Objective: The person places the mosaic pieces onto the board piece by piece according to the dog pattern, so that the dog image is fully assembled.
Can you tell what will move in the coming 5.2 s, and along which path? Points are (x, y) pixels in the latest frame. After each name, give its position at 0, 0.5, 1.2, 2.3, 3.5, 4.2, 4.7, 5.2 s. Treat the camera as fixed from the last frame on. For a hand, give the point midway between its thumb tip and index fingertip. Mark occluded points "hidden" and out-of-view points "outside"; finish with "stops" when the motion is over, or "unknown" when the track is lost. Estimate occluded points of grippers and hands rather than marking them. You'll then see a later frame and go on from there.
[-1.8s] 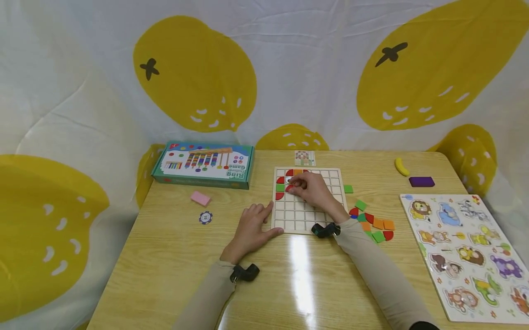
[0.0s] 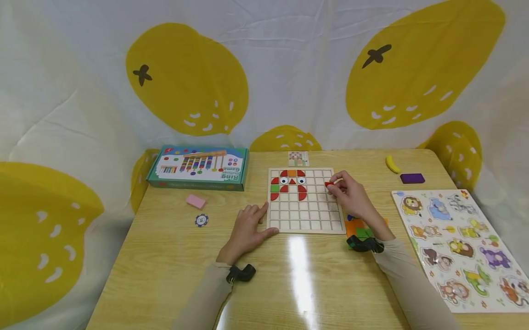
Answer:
red quarter-circle tile: (328, 184) (286, 193) stops
orange square tile: (371, 220) (371, 220) (371, 220) (372, 220) (297, 193) stops
right hand: (330, 186) (286, 196) (283, 197) (370, 213) (298, 195) (294, 197) (341, 185) (340, 184)

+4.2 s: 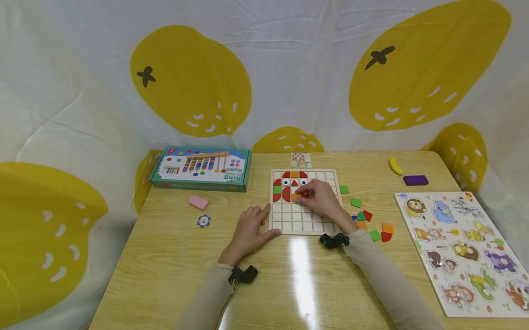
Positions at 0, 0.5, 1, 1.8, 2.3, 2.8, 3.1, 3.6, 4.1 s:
green square tile: (344, 190) (343, 189) (343, 186) (296, 207) stops
green square tile: (355, 203) (355, 203) (355, 203) (355, 203) (356, 203) (353, 195) (312, 206) (298, 215) (297, 215)
right hand: (296, 199) (344, 186) (343, 186) (298, 209) (350, 198) (350, 194) (313, 208) (297, 218) (297, 217)

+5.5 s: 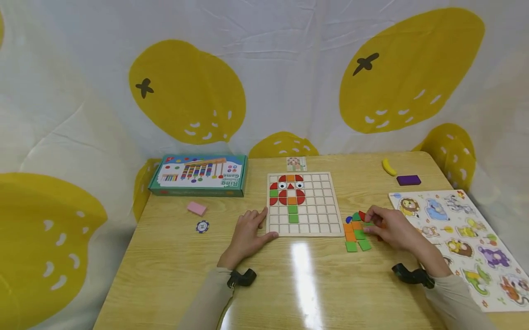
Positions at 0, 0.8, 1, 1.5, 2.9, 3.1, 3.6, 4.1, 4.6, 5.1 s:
green square tile: (368, 226) (294, 229) stops
orange square tile: (356, 225) (356, 225) (356, 225) hidden (356, 225) (357, 225) (362, 227) (318, 204) (303, 207) (301, 208)
right hand: (364, 227) (294, 232) (294, 230) (327, 219) (356, 228) (356, 226) (362, 228) (318, 206) (305, 209) (304, 210)

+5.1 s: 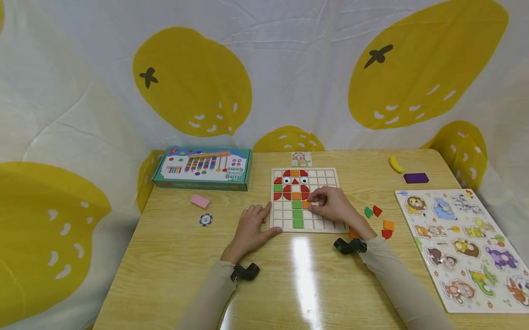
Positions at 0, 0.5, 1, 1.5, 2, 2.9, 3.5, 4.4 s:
orange square tile: hidden hidden (354, 224) (323, 205) (307, 213) stops
orange square tile: (353, 234) (353, 234) (353, 234) (353, 234) (354, 233) (356, 231) (341, 199) (317, 205)
right hand: (308, 207) (326, 209) (355, 225) (324, 207) (308, 215) (353, 232) (338, 202) (318, 206)

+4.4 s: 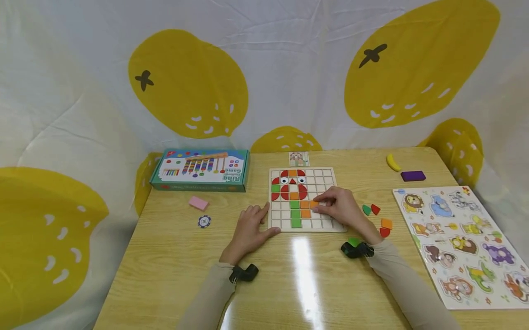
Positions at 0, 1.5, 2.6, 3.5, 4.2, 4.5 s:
orange square tile: (386, 223) (379, 212) (315, 213) stops
dark green quarter-circle tile: (366, 210) (366, 210) (366, 210) (366, 208) (325, 201) (323, 202)
right hand: (316, 206) (375, 212) (315, 215) (366, 211) (328, 204) (324, 204)

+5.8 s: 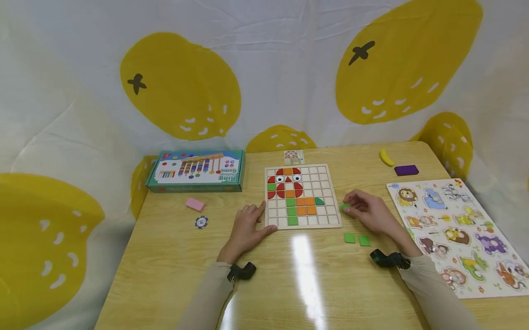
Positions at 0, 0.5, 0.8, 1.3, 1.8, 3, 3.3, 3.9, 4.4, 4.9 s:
green square tile: (345, 207) (321, 209) stops
green square tile: (350, 237) (350, 237) (350, 237) (349, 236) (342, 214) (323, 219) stops
green square tile: (365, 240) (365, 240) (365, 240) (365, 240) (365, 240) (365, 240) (364, 241) (360, 214) (359, 214) hidden
red quarter-circle tile: (370, 204) (370, 204) (370, 204) (370, 204) (370, 204) (370, 204) (370, 204) (370, 204) (366, 197) (318, 171)
right hand: (345, 207) (324, 210) (324, 212) (347, 234) (340, 216) (361, 205) (367, 224) (365, 208) (364, 195) (319, 175)

